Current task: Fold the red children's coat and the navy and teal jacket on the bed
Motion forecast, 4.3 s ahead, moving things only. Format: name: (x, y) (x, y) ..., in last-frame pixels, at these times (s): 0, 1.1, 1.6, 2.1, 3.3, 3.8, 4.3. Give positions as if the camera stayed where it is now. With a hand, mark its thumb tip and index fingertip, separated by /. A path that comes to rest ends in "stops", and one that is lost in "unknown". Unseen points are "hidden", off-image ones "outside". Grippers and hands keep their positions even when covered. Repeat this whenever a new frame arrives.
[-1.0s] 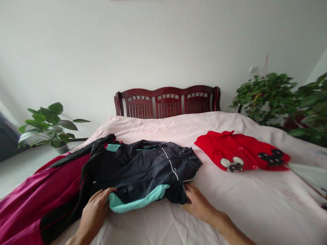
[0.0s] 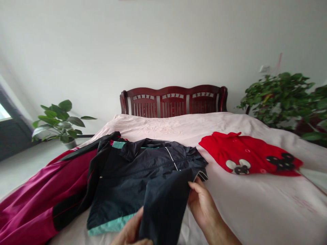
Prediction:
navy and teal jacket: (148, 182) (158, 181) (166, 182) (165, 181) (160, 174) (165, 178) (160, 174)
magenta and black jacket: (59, 187) (60, 181) (59, 183) (69, 175) (81, 165) stops
left hand: (142, 228)/(150, 200) (92, 182)/(95, 172) (107, 164)/(113, 161) (110, 160)/(114, 158) (128, 165)/(123, 160) (131, 158)/(129, 159) unknown
right hand: (187, 181)/(188, 170) (208, 170)/(204, 174) (218, 176)/(214, 178) (219, 177)/(215, 181) (185, 118)/(184, 113) unknown

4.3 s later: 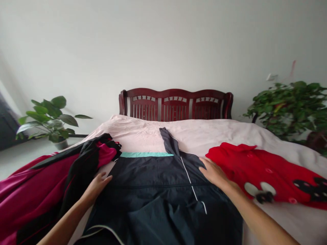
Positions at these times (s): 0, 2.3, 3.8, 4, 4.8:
navy and teal jacket: (158, 194) (147, 232) (160, 189) (158, 194) (163, 195)
right hand: (202, 165)/(199, 157) (223, 213)/(212, 204) (217, 198)/(219, 202) (215, 203)/(218, 205) (227, 205)/(225, 202)

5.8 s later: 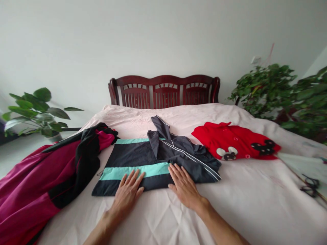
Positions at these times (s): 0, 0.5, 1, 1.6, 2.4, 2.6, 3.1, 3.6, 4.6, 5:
left hand: (141, 186)/(144, 173) (119, 182)/(119, 171) (118, 182)/(118, 173) (171, 187)/(173, 174) (149, 167)/(154, 158) (140, 166)/(152, 162) (136, 166)/(139, 159) unknown
right hand: (171, 182)/(168, 167) (195, 176)/(195, 165) (203, 173)/(200, 166) (169, 148)/(171, 144) (156, 157)/(152, 156) (162, 175)/(154, 175) (201, 172)/(192, 160) (209, 180)/(195, 170) stops

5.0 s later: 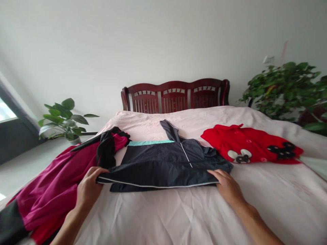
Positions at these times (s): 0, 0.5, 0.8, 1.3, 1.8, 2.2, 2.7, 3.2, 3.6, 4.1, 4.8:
left hand: (106, 177)/(110, 172) (106, 188)/(119, 173) (114, 187)/(126, 175) (126, 193)/(133, 178) (130, 191)/(134, 179) (126, 186)/(130, 178) (123, 186)/(128, 178) (146, 175)/(147, 164) (134, 176)/(135, 166) stops
right hand: (221, 181)/(207, 170) (218, 180)/(208, 167) (216, 172)/(210, 163) (213, 171)/(207, 163) (216, 172)/(209, 168) (225, 180)/(217, 171) (224, 175)/(216, 172) (178, 171)/(177, 161) (202, 175)/(201, 166) stops

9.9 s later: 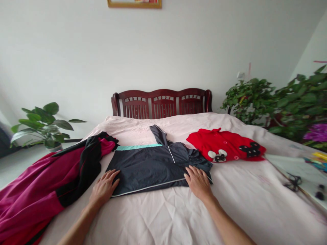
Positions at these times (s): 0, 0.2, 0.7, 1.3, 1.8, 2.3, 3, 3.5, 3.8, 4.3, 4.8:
navy and teal jacket: (156, 167) (156, 167) (155, 169) (155, 180) (156, 176) (156, 175) (157, 175) (157, 174) (156, 172) (157, 176) (159, 181)
left hand: (118, 178)/(119, 171) (117, 178)/(118, 170) (110, 175)/(102, 169) (101, 194)/(97, 182) (136, 187)/(140, 173) (119, 184)/(121, 174) (121, 156)/(122, 149) (121, 155)/(123, 153) (116, 157)/(118, 156) (111, 164)/(115, 165) (133, 169)/(139, 165)
right hand: (187, 173)/(186, 168) (186, 174)/(186, 168) (205, 185)/(190, 174) (222, 199)/(203, 191) (150, 191)/(146, 177) (177, 180)/(171, 170) (168, 144)/(171, 144) (166, 147)/(169, 146) (170, 142)/(169, 141) (178, 153)/(177, 153) (179, 146)/(176, 147)

